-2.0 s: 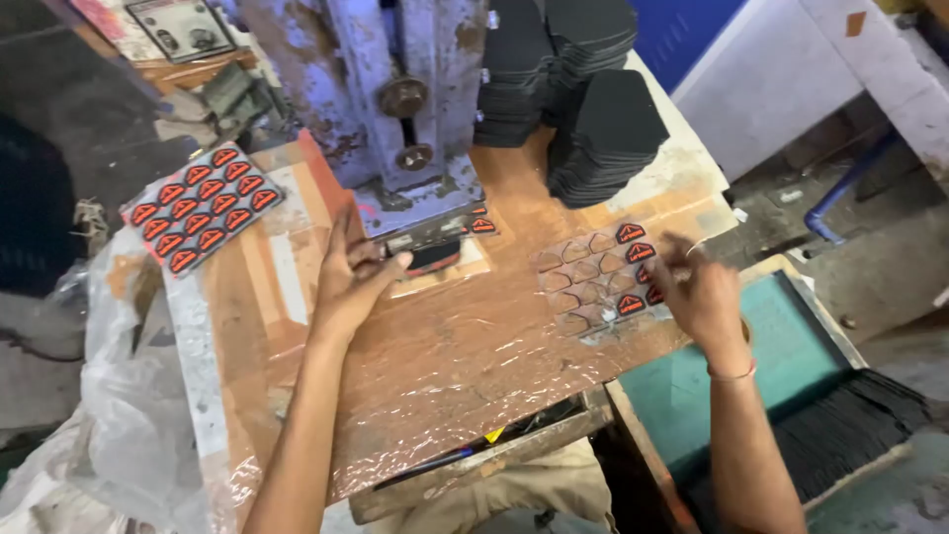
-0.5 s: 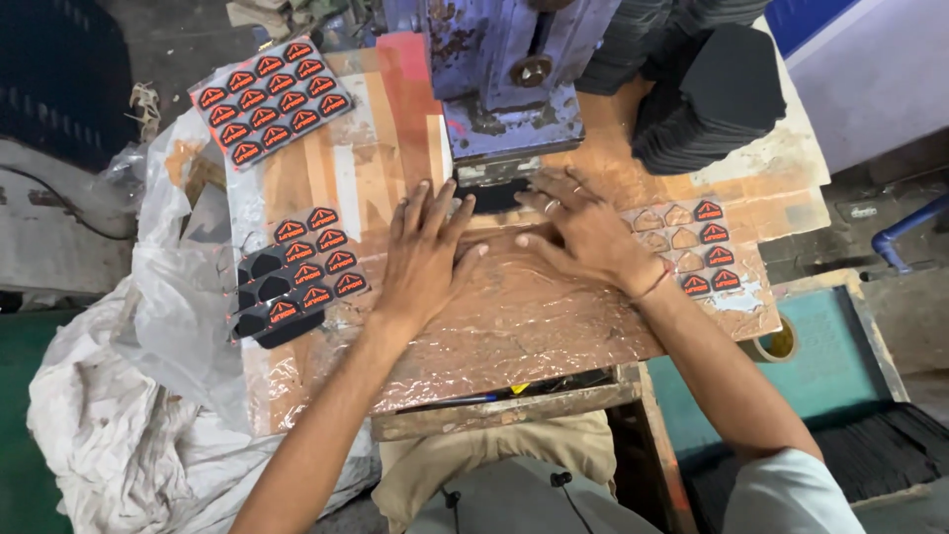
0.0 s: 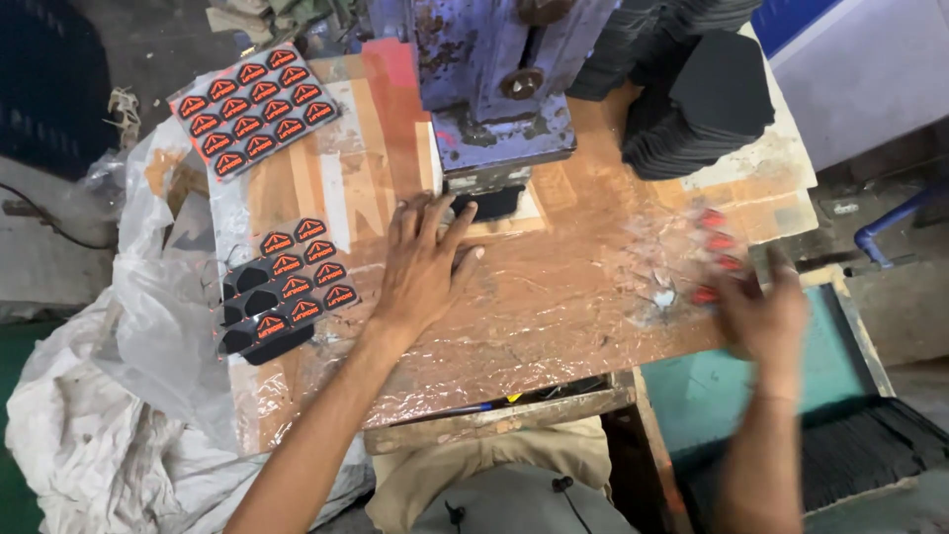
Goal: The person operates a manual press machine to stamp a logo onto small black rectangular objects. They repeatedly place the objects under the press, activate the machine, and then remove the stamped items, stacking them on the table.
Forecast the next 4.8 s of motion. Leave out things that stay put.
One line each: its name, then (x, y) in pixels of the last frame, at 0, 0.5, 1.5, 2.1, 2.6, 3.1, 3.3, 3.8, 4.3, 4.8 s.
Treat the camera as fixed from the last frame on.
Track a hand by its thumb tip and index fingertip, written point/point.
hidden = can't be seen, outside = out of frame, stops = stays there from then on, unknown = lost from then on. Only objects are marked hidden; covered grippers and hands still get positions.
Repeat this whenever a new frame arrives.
clear sheet of orange logos: (685, 267) (445, 288) (467, 165) (449, 168) (449, 168) (449, 168) (449, 168) (460, 174) (472, 181) (389, 237)
clear sheet of orange logos: (285, 286) (285, 286) (285, 286) (285, 286) (420, 318) (470, 330) (551, 491) (602, 261) (668, 252) (668, 252)
flat black fabric piece: (270, 316) (270, 316) (270, 316) (270, 316) (399, 341) (447, 292) (450, 294) (196, 312) hidden hidden
flat black fabric piece: (486, 200) (493, 192) (488, 201) (484, 203) (484, 203) (484, 203) (484, 203) (484, 203) (482, 192) (397, 262)
left hand: (477, 251)/(467, 205) (486, 262)/(471, 210) (488, 259)/(455, 198) (380, 268)/(317, 217) (421, 351)/(390, 314) (450, 245)/(443, 284) (475, 244)/(466, 264) (250, 298)/(223, 267) (467, 197)/(400, 121) (393, 292)/(333, 209)
right hand: (713, 267)/(771, 245) (528, 263)/(510, 237) (529, 174)/(530, 174) (556, 219)/(550, 208) (491, 358)/(473, 274) (524, 330)/(514, 325) (563, 444)/(550, 435) (651, 274)/(653, 254) (737, 225)/(780, 185) (745, 129)/(755, 98)

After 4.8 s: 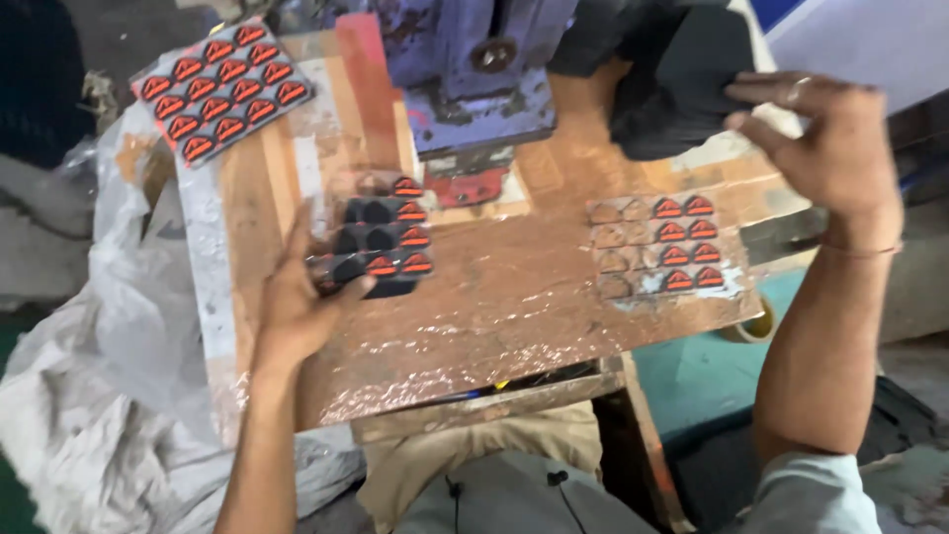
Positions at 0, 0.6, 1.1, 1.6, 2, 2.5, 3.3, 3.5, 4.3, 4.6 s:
clear sheet of orange logos: (371, 227) (244, 275) (244, 275) (244, 275) (244, 275) (244, 275) (244, 275) (244, 275) (183, 317) (406, 280)
clear sheet of orange logos: (657, 246) (657, 246) (657, 246) (683, 254) (513, 231) (458, 207) (457, 203) (455, 203) (442, 206) (442, 206)
flat black fabric piece: (378, 252) (248, 298) (248, 298) (248, 298) (248, 298) (248, 298) (248, 298) (248, 298) (199, 341) (399, 289)
flat black fabric piece: (700, 62) (465, 188) (462, 175) (463, 182) (464, 179) (465, 181) (462, 178) (465, 178) (450, 185) (450, 185)
left hand: (374, 282)/(312, 196) (403, 241)/(350, 169) (462, 241)/(439, 185) (459, 248)/(438, 192) (459, 253)/(441, 197) (447, 250)/(443, 194) (446, 247)/(444, 193) (445, 251)/(444, 194) (214, 308)/(177, 286) (407, 280)/(366, 255)
right hand: (732, 123)/(742, 91) (489, 270)/(493, 202) (491, 235)/(490, 179) (725, 264)/(736, 278) (578, 234)/(562, 231) (518, 205)/(515, 164) (518, 205)/(513, 160) (518, 208)/(512, 161) (559, 299)/(555, 263) (460, 300)/(453, 264)

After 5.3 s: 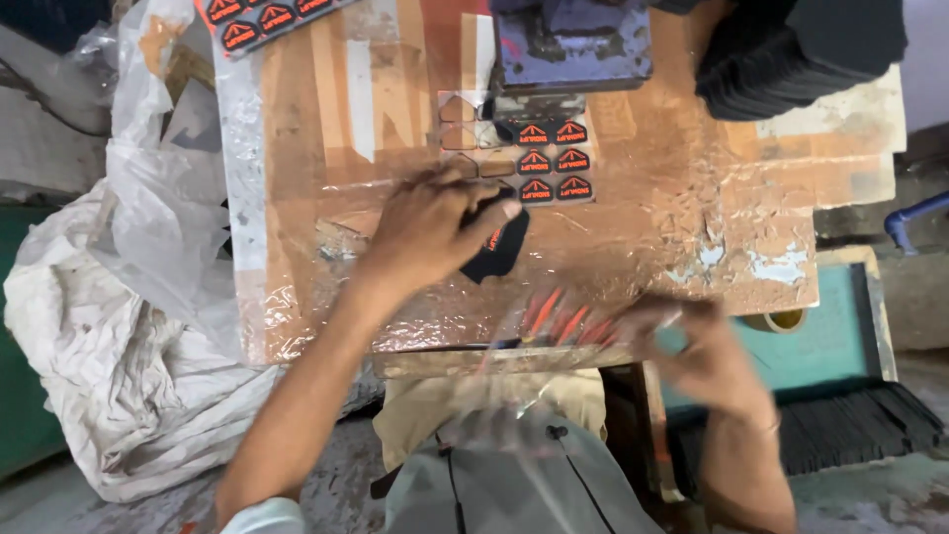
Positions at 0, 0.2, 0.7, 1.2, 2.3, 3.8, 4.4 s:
clear sheet of orange logos: (526, 356) (639, 187) (667, 204) (721, 226) (721, 226) (473, 139) (472, 140)
clear sheet of orange logos: (516, 151) (516, 151) (516, 151) (500, 157) (291, 253) stops
flat black fabric piece: (489, 237) (434, 221) hidden hidden hidden hidden hidden
flat black fabric piece: (531, 129) (531, 129) (531, 129) (463, 46) (278, 174) stops
flat black fabric piece: hidden hidden hidden outside (523, 119) (522, 105) (528, 103)
left hand: (514, 218)/(501, 215) (496, 269)/(494, 224) (471, 129)/(410, 30) (488, 110)/outside (497, 179)/(485, 113) (474, 173)/(486, 121) (476, 174)/(486, 121)
right hand: (633, 340)/(622, 328) (705, 241)/(704, 228) (722, 210)/(740, 183) (833, 100)/(922, 20) (543, 181)/(551, 117) (537, 142)/(545, 117) (537, 144)/(542, 118)

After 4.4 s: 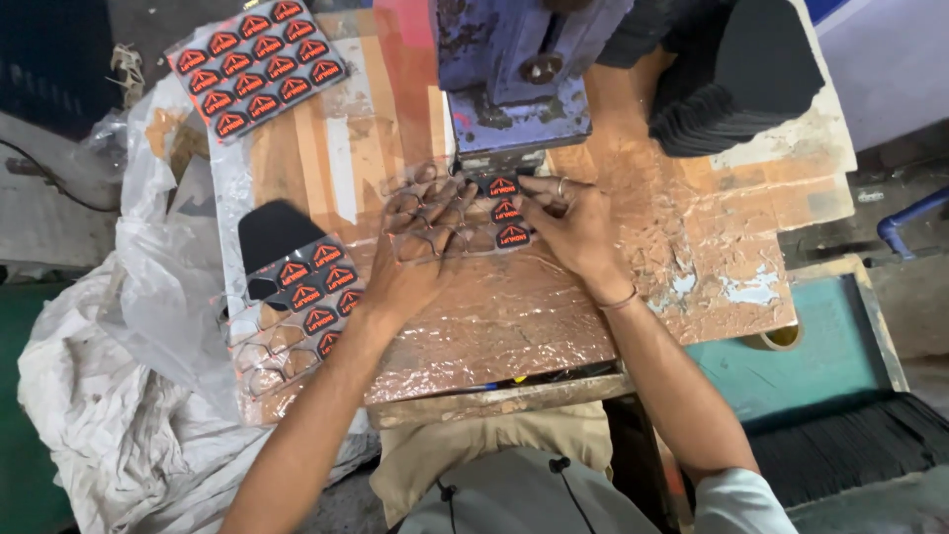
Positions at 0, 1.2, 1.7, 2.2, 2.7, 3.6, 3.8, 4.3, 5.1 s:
clear sheet of orange logos: (458, 205) (453, 213) (453, 213) (475, 222) (462, 229) (297, 290) stops
clear sheet of orange logos: (297, 317) (466, 419) (638, 262) (700, 263) (700, 263) (700, 263) (700, 263) (700, 263) (493, 228)
flat black fabric piece: (283, 246) (458, 256) (205, 253) hidden hidden hidden hidden hidden hidden
flat black fabric piece: (497, 178) (487, 191) (487, 191) (507, 167) (486, 171) (293, 206) stops
flat black fabric piece: hidden hidden hidden hidden (757, 61) (489, 170) (498, 172) stops
left hand: (465, 234)/(468, 187) (467, 246)/(454, 237) (175, 267)/(149, 263) (510, 172)/(474, 93) (447, 223)/(450, 193) (477, 224)/(449, 156) (486, 227)/(469, 168) (485, 229)/(469, 173) (481, 235)/(470, 173)
right hand: (519, 202)/(522, 178) (504, 422)/(502, 414) (705, 239)/(709, 225) (790, 184)/(849, 134) (791, 127)/(795, 104) (518, 247)/(521, 178) (526, 231)/(527, 170) (595, 253)/(633, 207) (543, 239)/(536, 208)

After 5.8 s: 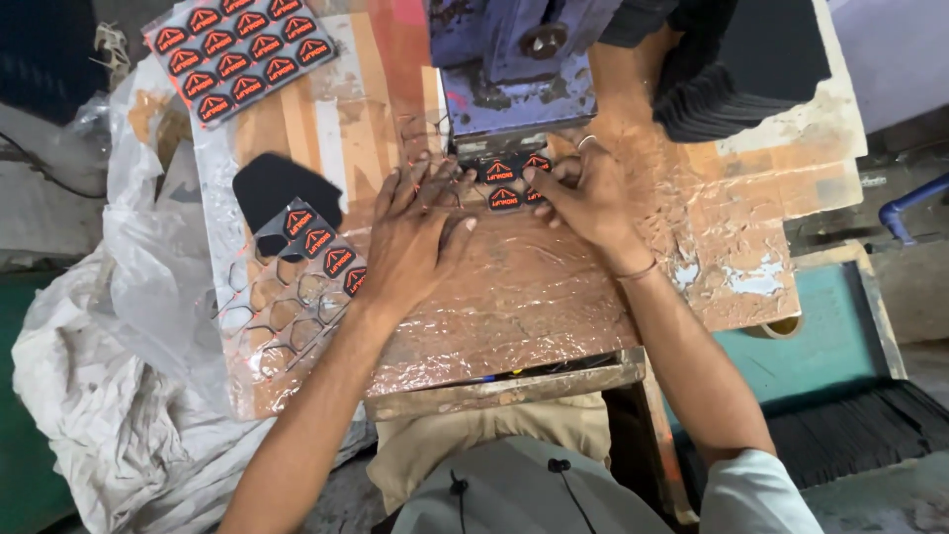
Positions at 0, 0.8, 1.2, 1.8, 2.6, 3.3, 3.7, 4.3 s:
clear sheet of orange logos: (292, 288) (292, 288) (261, 288) (431, 327) (653, 277) (716, 264) stops
clear sheet of orange logos: (482, 163) (482, 166) (482, 166) (482, 166) (482, 166) (504, 173) (470, 195) (288, 280)
flat black fabric piece: (285, 200) (285, 200) (267, 217) (437, 254) (199, 264) hidden hidden hidden
flat black fabric piece: (501, 163) (499, 165) (499, 165) (499, 165) (499, 165) (499, 143) (440, 127) (260, 247)
flat black fabric piece: hidden hidden hidden hidden hidden hidden (790, 66) (503, 205)
left hand: (471, 222)/(467, 170) (456, 224)/(448, 184) (242, 211)/(162, 185) (432, 261)/(429, 252) (204, 259)/(153, 223) (515, 165)/(493, 96) (472, 173)/(445, 91) (371, 221)/(306, 152)
right hand: (531, 171)/(551, 123) (543, 181)/(547, 183) (585, 253)/(588, 230) (465, 284)/(467, 259) (726, 226)/(720, 224) (822, 214)/(871, 186) (786, 132)/(809, 91) (513, 317)/(525, 245)

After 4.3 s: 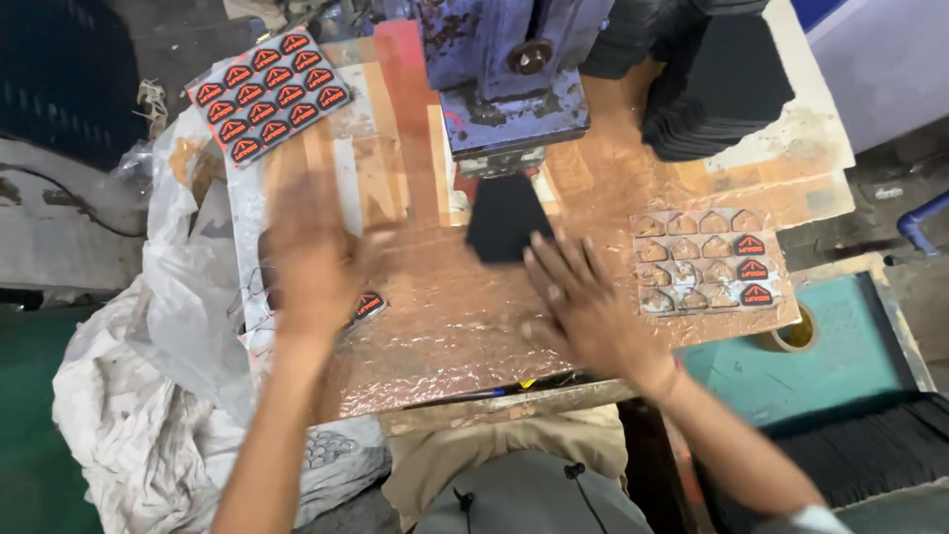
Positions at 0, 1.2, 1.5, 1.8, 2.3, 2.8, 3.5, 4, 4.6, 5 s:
clear sheet of orange logos: (703, 263) (718, 269) (429, 231) (462, 182) (453, 187) stops
clear sheet of orange logos: (314, 289) (314, 289) (314, 289) (314, 289) (314, 289) (314, 289) (385, 325) (463, 301) (637, 232) (650, 232)
flat black fabric piece: (282, 264) (282, 264) (282, 264) (282, 264) (282, 264) (282, 264) (336, 296) (455, 272) (350, 243) hidden
flat black fabric piece: (507, 218) (500, 183) (509, 172) (499, 179) (495, 184) (498, 188) (498, 177) stops
left hand: (388, 240)/(329, 179) (490, 244)/(474, 191) (493, 255)/(486, 197) (490, 245)/(475, 188) (485, 241)/(474, 186) (488, 246)/(476, 191) (389, 311)/(359, 276) (462, 232)/(467, 235) (410, 282)/(418, 257) (421, 210)/(369, 142)
right hand: (522, 325)/(531, 256) (788, 302)/(791, 292) (505, 244)/(494, 230) (529, 198)/(529, 164) (520, 206)/(524, 178) (521, 208)/(524, 180) (502, 323)/(491, 268) (500, 249)/(498, 237) (702, 233)/(701, 234) (710, 226)/(720, 215)

